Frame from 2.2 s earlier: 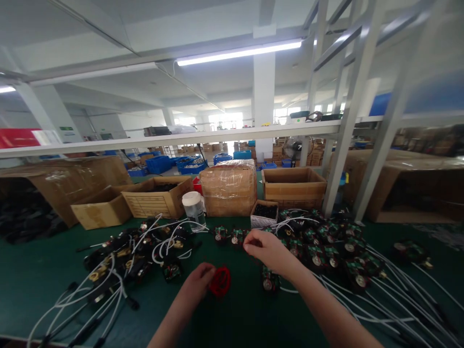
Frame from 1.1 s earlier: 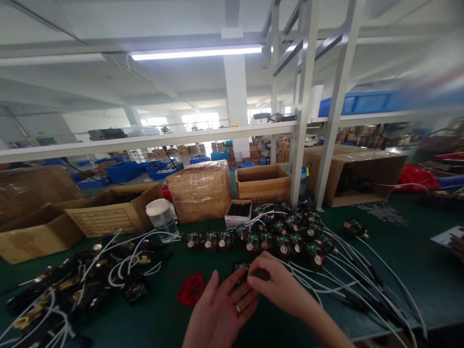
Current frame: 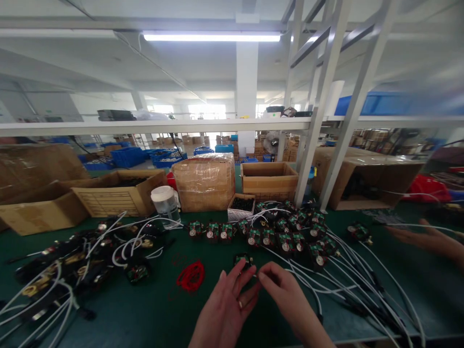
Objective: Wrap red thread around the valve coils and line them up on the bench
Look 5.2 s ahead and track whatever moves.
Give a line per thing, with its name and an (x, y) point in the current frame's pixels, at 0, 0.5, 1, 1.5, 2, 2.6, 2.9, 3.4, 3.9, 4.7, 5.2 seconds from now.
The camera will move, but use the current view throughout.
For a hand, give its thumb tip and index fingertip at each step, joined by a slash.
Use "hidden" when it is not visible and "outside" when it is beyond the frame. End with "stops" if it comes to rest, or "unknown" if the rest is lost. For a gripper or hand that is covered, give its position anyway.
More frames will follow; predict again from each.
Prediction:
thin red thread loop: (254, 284) (249, 285) (250, 298) (242, 270) (243, 268) (241, 263) (241, 260) stops
left hand: (223, 270)/(245, 261) (235, 282)/(242, 271) unknown
right hand: (259, 274)/(258, 280) (257, 283)/(256, 289) (256, 291)/(254, 297) (251, 267)/(247, 269) (252, 263)/(249, 267) (250, 256)/(248, 260) (249, 256)/(246, 260) (254, 261)/(248, 261) (254, 257)/(250, 257) (250, 254)/(247, 256) (250, 253)/(247, 255)

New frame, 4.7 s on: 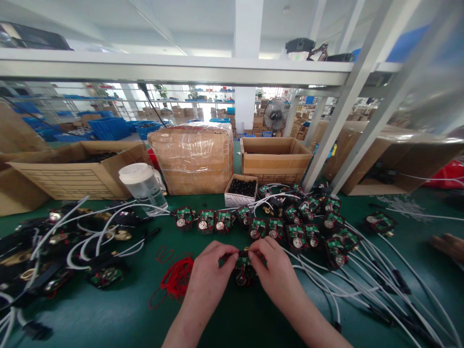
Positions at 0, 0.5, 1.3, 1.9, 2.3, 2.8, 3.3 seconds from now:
left hand: (234, 253)/(239, 255) (235, 254)/(240, 255) (235, 255)/(239, 255) (234, 261)/(238, 254) (235, 277)/(239, 254) (237, 285)/(239, 254) (240, 288)/(238, 255)
right hand: (254, 254)/(250, 256) (255, 253)/(251, 256) (253, 254)/(251, 256) (256, 259)/(249, 255) (261, 275)/(249, 253) (260, 285)/(251, 252) (255, 287)/(250, 252)

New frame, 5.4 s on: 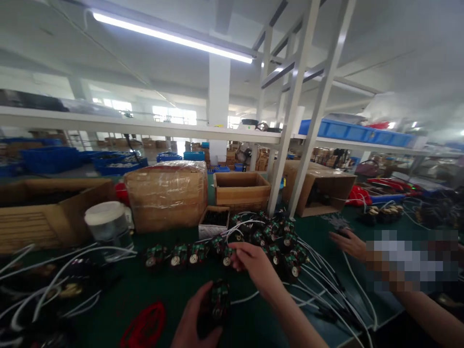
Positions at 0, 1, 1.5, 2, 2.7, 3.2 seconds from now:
black valve unit with green circuit board and white cable: (217, 303) (219, 304) (219, 304) (218, 304) (215, 307) (248, 272)
left hand: (214, 328)/(210, 285) (218, 323)/(220, 284) (217, 322)/(220, 283) (216, 324)/(221, 284) (220, 318)/(212, 287) (255, 286)/(236, 253)
right hand: (235, 250)/(226, 248) (232, 303)/(230, 302) (229, 305)/(223, 302) (231, 302)/(227, 306) (234, 327)/(228, 287) (285, 291)/(274, 278)

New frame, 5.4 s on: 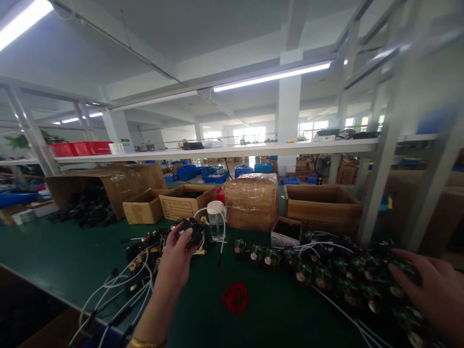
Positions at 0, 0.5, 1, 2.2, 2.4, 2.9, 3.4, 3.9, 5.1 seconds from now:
black valve unit with green circuit board and white cable: hidden (351, 269) (314, 273) (306, 273) stops
black valve unit with green circuit board and white cable: (190, 234) (187, 224) (184, 213) (156, 244) (167, 253) (136, 252) (158, 274) (276, 325) (291, 317)

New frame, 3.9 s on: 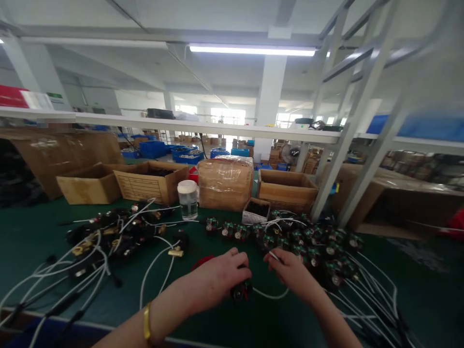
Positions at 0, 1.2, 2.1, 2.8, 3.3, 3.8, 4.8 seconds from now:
black valve unit with green circuit board and white cable: (241, 286) (252, 278) (253, 273) stops
thin red thread loop: hidden hidden hidden hidden (210, 257) (212, 252) (240, 236)
bunch of red thread loops: (203, 263) (203, 263) (203, 263) (208, 268) (212, 282) (212, 283) (214, 275)
left hand: (230, 287)/(251, 285) (255, 293)/(258, 261) (190, 258)/(194, 259) (204, 249)/(204, 253) (206, 237)/(206, 244) (211, 237)/(210, 244) (213, 276)/(212, 271)
right hand: (267, 260)/(265, 263) (259, 275)/(259, 276) (278, 276)/(279, 265) (282, 279)/(279, 269) (244, 262)/(234, 259) (211, 251)/(211, 244) (240, 222)/(240, 224)

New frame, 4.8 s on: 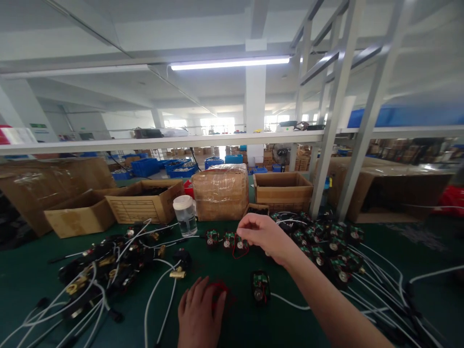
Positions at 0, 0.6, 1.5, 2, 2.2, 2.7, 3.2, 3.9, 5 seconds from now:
thin red thread loop: (239, 247) (260, 282) (267, 295) (265, 309) (263, 294) (259, 283) (261, 293) (260, 283) (261, 276)
left hand: (219, 293)/(217, 288) (250, 266)/(266, 282) (263, 278)/(266, 290) unknown
right hand: (237, 233)/(239, 235) (261, 274)/(262, 274) (268, 290)/(267, 291) (275, 307)/(273, 310) (270, 289)/(269, 293) (267, 276)/(265, 280) (270, 289)/(268, 291) (268, 275)/(265, 278) (271, 268)/(268, 271)

